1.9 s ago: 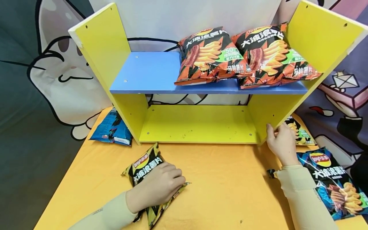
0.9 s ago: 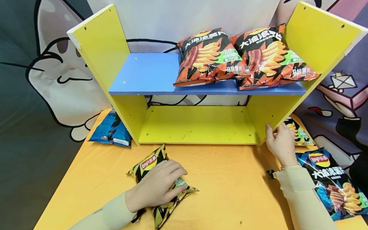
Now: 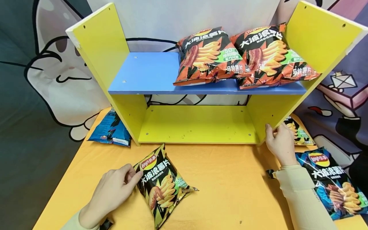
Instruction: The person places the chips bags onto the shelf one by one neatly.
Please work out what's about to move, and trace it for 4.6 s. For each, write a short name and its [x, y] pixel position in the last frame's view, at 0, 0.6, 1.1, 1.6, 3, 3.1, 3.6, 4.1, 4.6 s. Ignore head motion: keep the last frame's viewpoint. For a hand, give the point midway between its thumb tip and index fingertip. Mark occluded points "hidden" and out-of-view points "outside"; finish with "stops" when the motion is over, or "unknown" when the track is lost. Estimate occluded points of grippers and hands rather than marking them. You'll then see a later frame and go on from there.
yellow and black chips bag: [160, 184] [160, 184] [163, 180] [170, 178] [184, 178] [184, 179] [184, 179] [186, 179] [173, 161]
left hand: [138, 177] [140, 181] [149, 168] [161, 164] [176, 171] [177, 171] [179, 174] [176, 178] [162, 166]

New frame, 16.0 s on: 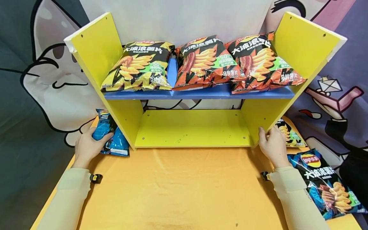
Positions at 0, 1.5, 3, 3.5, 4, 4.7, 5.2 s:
blue and black chips bag: [110, 134] [98, 152] [90, 178] [113, 183] [141, 180] [179, 177] [188, 179]
left hand: [103, 133] [87, 158] [74, 183] [95, 183] [126, 177] [166, 170] [178, 170]

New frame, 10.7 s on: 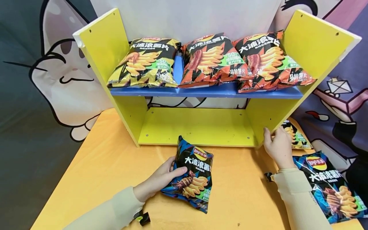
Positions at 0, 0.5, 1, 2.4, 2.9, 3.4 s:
blue and black chips bag: [191, 176] [191, 176] [188, 178] [183, 155] [171, 134] [164, 126]
left hand: [183, 162] [182, 171] [177, 173] [171, 154] [161, 138] [155, 130]

